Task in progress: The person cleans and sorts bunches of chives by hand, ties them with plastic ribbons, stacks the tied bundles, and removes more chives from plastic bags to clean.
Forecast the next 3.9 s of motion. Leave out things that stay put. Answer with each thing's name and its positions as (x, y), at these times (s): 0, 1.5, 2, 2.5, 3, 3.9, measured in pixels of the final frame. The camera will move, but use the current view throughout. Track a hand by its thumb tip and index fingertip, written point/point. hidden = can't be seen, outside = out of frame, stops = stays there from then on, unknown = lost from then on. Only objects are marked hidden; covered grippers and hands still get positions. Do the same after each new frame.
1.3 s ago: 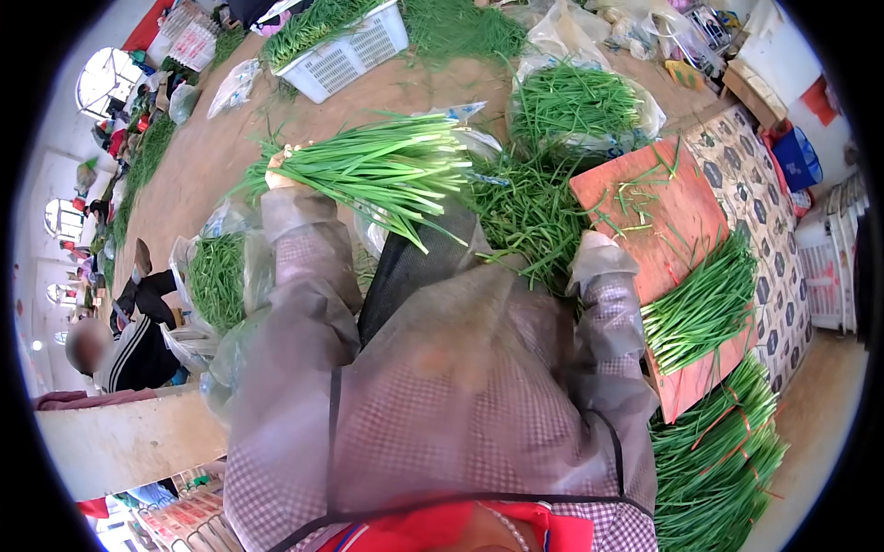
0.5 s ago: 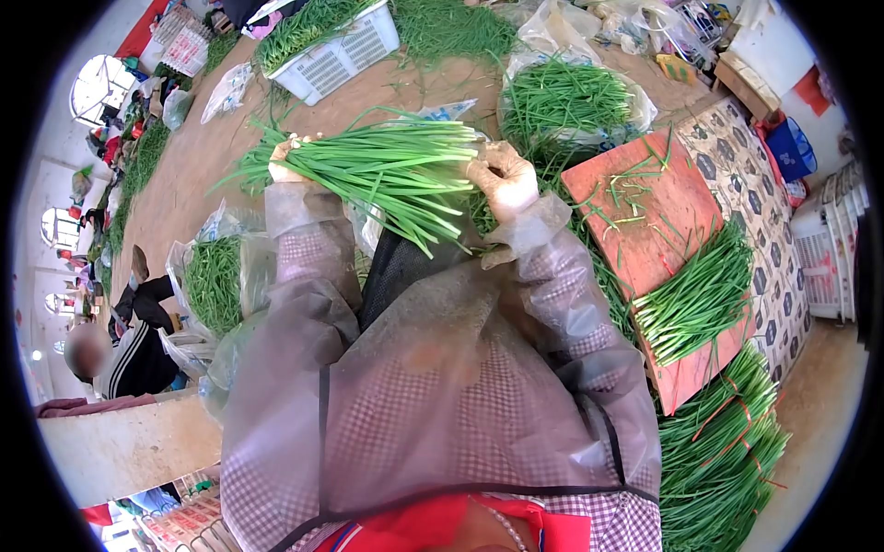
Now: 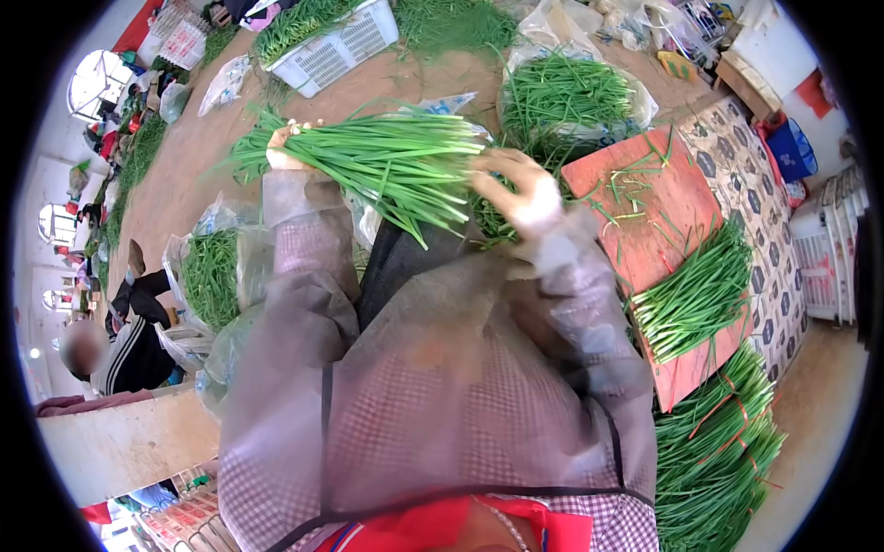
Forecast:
bunch of green chives: (376, 160) (375, 144) (386, 144) (383, 140) (383, 140) (384, 164)
left hand: (289, 128)/(290, 123) (285, 128)/(286, 128) (300, 123)/(292, 121) (298, 124)/(291, 121) (300, 124)/(292, 122) (298, 143)/(300, 144)
right hand: (480, 188)/(482, 170) (440, 221)/(448, 179) (456, 195)/(447, 197) (431, 213)/(438, 180) (438, 226)/(432, 197) (443, 223)/(439, 209)

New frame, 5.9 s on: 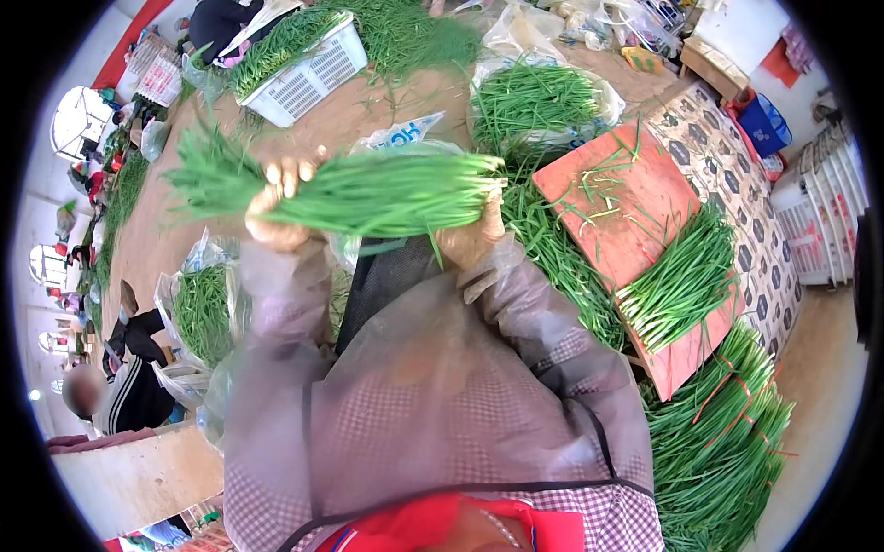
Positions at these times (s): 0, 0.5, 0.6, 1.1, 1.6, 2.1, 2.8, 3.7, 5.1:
bunch of green chives: (356, 192) (396, 291) (399, 286) (405, 272) (426, 272) (420, 277) (411, 277) (396, 287) (406, 271)
left hand: (271, 198)/(272, 182) (295, 338)/(344, 325) (285, 336)/(330, 320) (371, 220)/(379, 190) (400, 271)/(440, 263) (387, 257)/(430, 269) (387, 257)/(423, 264) (395, 254)/(424, 264) (399, 274)/(426, 250)
right hand: (496, 186)/(444, 169) (489, 204)/(456, 200) (492, 203)/(464, 194) (481, 199)/(455, 174) (503, 188)/(478, 150) (563, 183)/(522, 151) (514, 201)/(495, 192) (424, 236)/(424, 227) (466, 242)/(452, 225)

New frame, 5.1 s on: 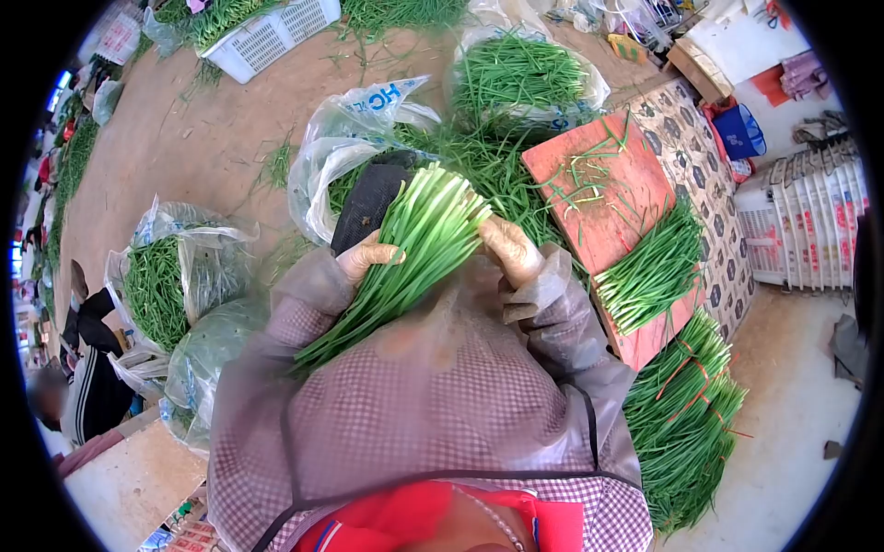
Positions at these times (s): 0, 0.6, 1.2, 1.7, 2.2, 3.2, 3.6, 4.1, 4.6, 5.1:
left hand: (400, 258)/(421, 228) (385, 252)/(440, 246) (378, 241)/(428, 236) (389, 253)/(422, 243) (404, 264)/(428, 232) (431, 225)/(436, 183) (422, 199)/(429, 180) (425, 195)/(419, 186) (428, 190)/(427, 204) (436, 200)/(429, 212)
right hand: (485, 232)/(460, 208) (485, 216)/(481, 220) (598, 203)/(600, 199) (439, 236)/(450, 216) (464, 212)/(464, 204) (467, 181)/(471, 148) (461, 187)/(464, 148) (460, 193)/(461, 161) (457, 200)/(463, 171) (456, 204)/(459, 172)

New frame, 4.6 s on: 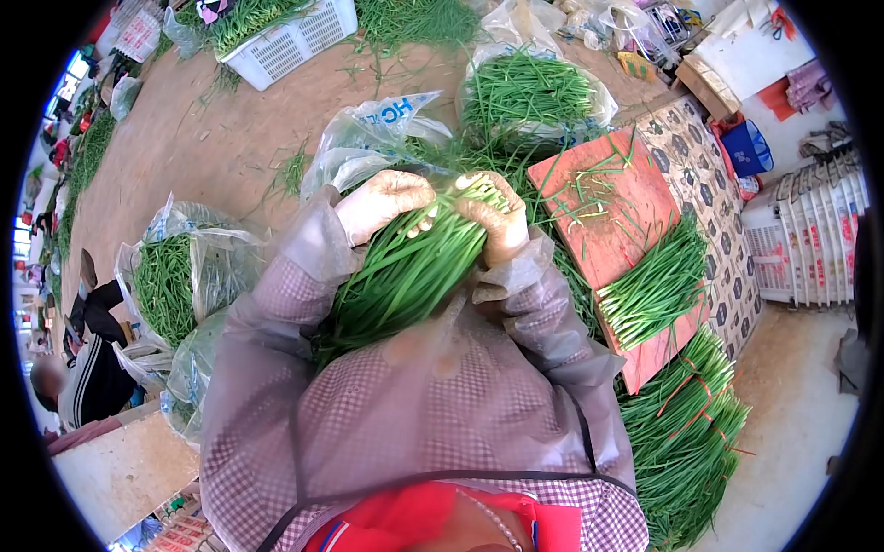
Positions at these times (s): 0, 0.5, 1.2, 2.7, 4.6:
bunch of green chives: (412, 268) (409, 269) (410, 274) (442, 252) (630, 113)
left hand: (432, 197)/(431, 211) (440, 207)/(433, 219) (422, 199)/(437, 218) (333, 176)/(343, 157) (379, 162)/(381, 152)
right hand: (460, 208)/(466, 180) (458, 212)/(463, 181) (455, 225)/(457, 187) (544, 183)/(547, 159) (759, 98)/(761, 90)

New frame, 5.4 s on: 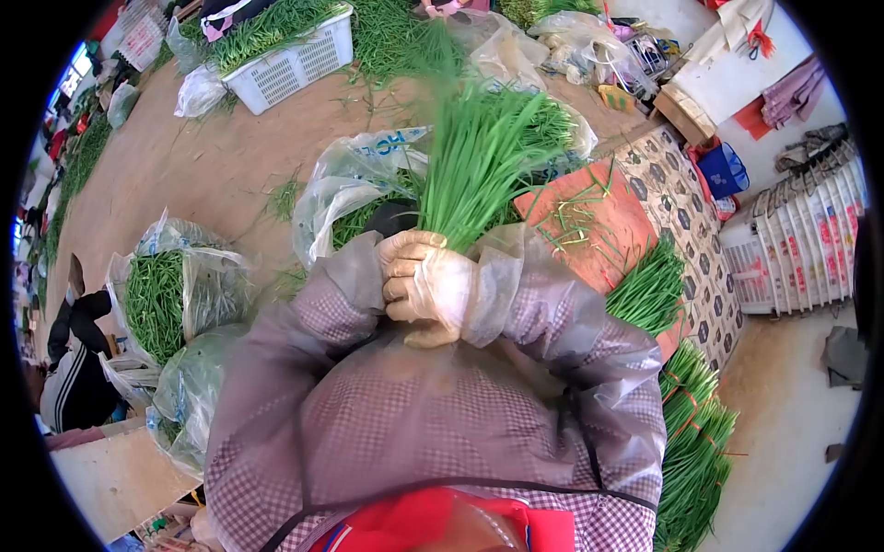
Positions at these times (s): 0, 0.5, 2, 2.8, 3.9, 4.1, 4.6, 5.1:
bunch of green chives: (467, 179) (442, 184) (563, 165) (654, 216) (654, 300) (651, 298) (654, 307) (642, 286)
left hand: (445, 218)/(472, 245) (437, 240)/(460, 234) (524, 241)/(543, 198) (630, 246)/(634, 228) (635, 336)/(613, 287) (630, 340)/(618, 283) (629, 338)/(618, 282) (607, 312)/(606, 276)
right hand: (441, 278)/(438, 287) (478, 264)/(477, 275) (526, 194)/(538, 157) (623, 241)/(638, 217) (645, 311)/(664, 287) (665, 281)/(671, 296) (627, 362)/(621, 363) (598, 320)/(598, 315)

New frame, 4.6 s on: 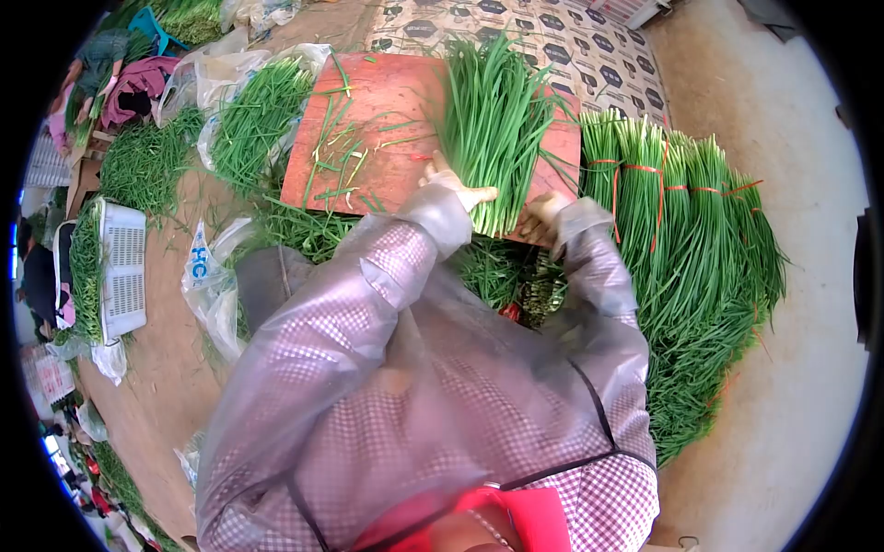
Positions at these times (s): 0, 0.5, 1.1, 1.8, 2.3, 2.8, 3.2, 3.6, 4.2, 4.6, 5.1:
bunch of green chives: (490, 135) (462, 126) (469, 121) (466, 121) (467, 117) (462, 115) stops
red plastic ribbon: (420, 157) (420, 157) (420, 157) (420, 157) (458, 200) (405, 119) (349, 137) (359, 129) stops
left hand: (493, 193)/(429, 154) (450, 190)/(421, 155) (452, 195)/(400, 148) (450, 194)/(403, 150) (451, 194)/(403, 151) (448, 194)/(404, 153) (405, 206)/(413, 196) (378, 164)/(386, 145) (390, 141)/(394, 140) stops
right hand: (526, 206)/(522, 213) (451, 204)/(451, 197) (530, 164)/(537, 158) (531, 145)/(536, 129) (499, 198)/(494, 190) (490, 145)/(482, 147) (399, 150)/(401, 140) (399, 143)/(401, 135) (405, 145)/(404, 141) stops

